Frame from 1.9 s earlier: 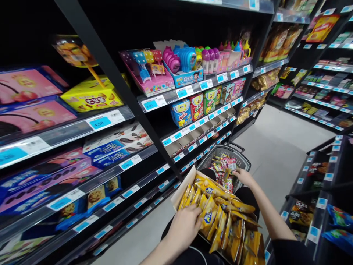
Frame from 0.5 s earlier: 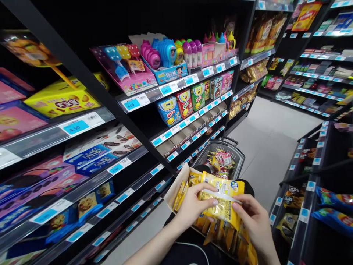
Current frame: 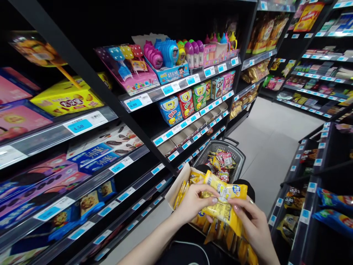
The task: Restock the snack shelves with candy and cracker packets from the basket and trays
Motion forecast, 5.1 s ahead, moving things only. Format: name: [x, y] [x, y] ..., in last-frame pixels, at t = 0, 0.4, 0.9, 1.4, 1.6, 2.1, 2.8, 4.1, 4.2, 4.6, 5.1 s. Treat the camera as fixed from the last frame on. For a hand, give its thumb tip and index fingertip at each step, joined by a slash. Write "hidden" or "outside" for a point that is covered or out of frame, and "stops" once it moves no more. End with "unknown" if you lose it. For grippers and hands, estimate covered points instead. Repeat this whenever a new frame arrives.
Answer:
yellow cracker packet: [225, 202] [226, 202] [228, 206] [227, 203] [234, 203] [230, 209] [229, 186] hidden hidden hidden hidden
yellow cracker packet: hidden hidden hidden hidden [200, 215] [200, 215] [200, 210] [223, 206] [222, 204] [223, 209] [223, 209]
left hand: [221, 202]/[220, 199] [223, 201]/[225, 204] [218, 202]/[219, 202] [217, 197]/[213, 195] [212, 195]/[213, 191] [215, 202]/[214, 209] [213, 193]/[211, 189] [215, 206]/[218, 193] [216, 206]/[217, 195] [217, 206]/[215, 204] [217, 207]/[205, 204]
right hand: [234, 206]/[228, 204] [236, 205]/[229, 207] [242, 209]/[234, 212] [240, 207]/[243, 206] [251, 209]/[248, 202] [244, 218]/[245, 227] [243, 179]/[240, 181] [246, 206]/[246, 187] [241, 210]/[242, 194] [233, 212]/[229, 211] [228, 211]/[237, 225]

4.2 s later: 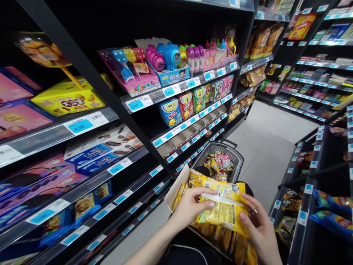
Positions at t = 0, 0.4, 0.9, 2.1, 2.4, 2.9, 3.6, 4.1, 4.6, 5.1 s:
yellow cracker packet: [223, 204] [223, 208] [224, 209] [226, 213] [223, 176] [216, 163] [212, 166] stops
yellow cracker packet: hidden hidden hidden hidden hidden [211, 205] [226, 207] [224, 209] stops
left hand: [217, 206]/[217, 196] [218, 206]/[215, 204] [218, 207]/[206, 204] [207, 194]/[202, 209] [208, 209]/[205, 210] [206, 214]/[208, 220] [232, 242]/[235, 222] [218, 210]/[217, 201] [216, 205]/[213, 205] [220, 208]/[212, 207]
right hand: [241, 210]/[242, 194] [234, 212]/[229, 211] [228, 211]/[237, 225] [245, 211]/[243, 221] [232, 170]/[231, 176] [225, 160]/[226, 160] [239, 207]/[241, 191] [233, 213]/[243, 189] [231, 217]/[229, 213] [230, 220]/[228, 217]

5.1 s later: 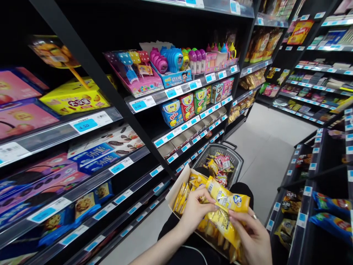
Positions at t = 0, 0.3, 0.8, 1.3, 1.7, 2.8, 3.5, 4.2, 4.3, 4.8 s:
yellow cracker packet: [227, 208] [227, 211] [228, 212] [235, 220] [238, 228] [211, 165] stops
yellow cracker packet: hidden hidden hidden hidden hidden [218, 201] [225, 211] [229, 212] stops
left hand: [221, 207]/[213, 206] [218, 206]/[207, 205] [210, 200]/[214, 203] [216, 216]/[219, 220] [215, 208]/[205, 222] [214, 224]/[216, 226] [217, 212]/[218, 200] [223, 215]/[220, 209] [225, 217]/[222, 210] [219, 213]/[221, 210]
right hand: [231, 219]/[228, 217] [230, 217]/[233, 226] [245, 216]/[244, 212] [255, 231]/[257, 228] [258, 227]/[256, 236] [227, 212]/[231, 195] [235, 217]/[232, 211] [231, 218]/[229, 217] stops

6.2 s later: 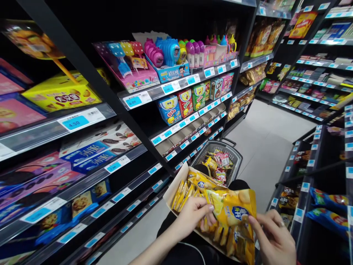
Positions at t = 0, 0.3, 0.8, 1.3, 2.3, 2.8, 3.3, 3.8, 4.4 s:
yellow cracker packet: [231, 207] [230, 213] [240, 199] [212, 162] stops
yellow cracker packet: hidden hidden [209, 217] [213, 210] [226, 210] [225, 209] [225, 211] [226, 213] [232, 220]
left hand: [216, 207]/[214, 218] [212, 205]/[208, 215] [207, 217]/[207, 218] [215, 227]/[216, 229] [217, 210]/[215, 196] [218, 211]/[214, 208] [221, 214]/[217, 208] [220, 214]/[216, 209] [208, 206]/[211, 199]
right hand: [250, 218]/[251, 220] [249, 216]/[253, 231] [251, 195]/[252, 203] [235, 171]/[234, 172] [237, 213]/[235, 209] [228, 215]/[227, 216] [228, 214]/[226, 216] [228, 212]/[239, 230] [248, 218]/[247, 216]

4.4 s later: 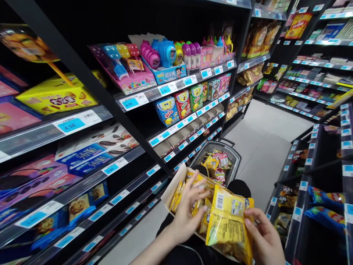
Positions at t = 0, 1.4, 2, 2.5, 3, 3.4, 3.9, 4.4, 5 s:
yellow cracker packet: [230, 220] [240, 223] [236, 227] [234, 223] [226, 218] [222, 206] [220, 209] [223, 221] [239, 170]
left hand: [205, 207]/[209, 200] [223, 219]/[210, 230] [231, 223]/[237, 220] [225, 213]/[220, 218] [219, 209]/[210, 205] [207, 196]/[203, 188] [201, 204]/[205, 196] [207, 219]/[196, 229] [202, 226]/[199, 227]
right hand: [245, 219]/[245, 217] [249, 227]/[244, 222] [244, 226]/[241, 222] [244, 226]/[242, 231] [240, 224]/[241, 234] [235, 210]/[233, 218] [237, 209]/[232, 205] [239, 220]/[242, 233] [247, 169]/[245, 175]

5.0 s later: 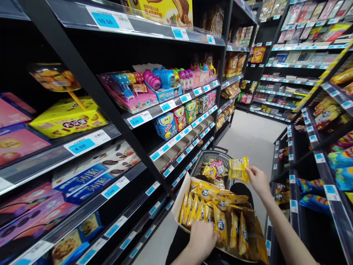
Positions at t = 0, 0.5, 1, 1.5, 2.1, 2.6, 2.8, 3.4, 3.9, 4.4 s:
yellow cracker packet: [239, 169] [210, 169] stops
yellow cracker packet: [220, 223] [215, 202] [226, 213] [227, 214] [224, 209] [228, 214] [233, 214] [233, 218] [233, 218] [236, 213]
left hand: [216, 231]/[213, 234] [218, 224]/[227, 224] [219, 211]/[215, 194] [220, 218]/[217, 213] [219, 210]/[210, 211] [214, 203]/[213, 205] [216, 209]/[218, 206] [218, 207]/[205, 223] [234, 217]/[235, 202] [222, 198]/[216, 215]
right hand: [245, 167]/[245, 172] [225, 212]/[232, 191] [242, 214]/[238, 202] [234, 221]/[230, 221] [233, 218]/[241, 233] [241, 216]/[239, 215] [252, 212]/[246, 210] [247, 217]/[248, 226] [239, 211]/[235, 211] [244, 204]/[239, 206]

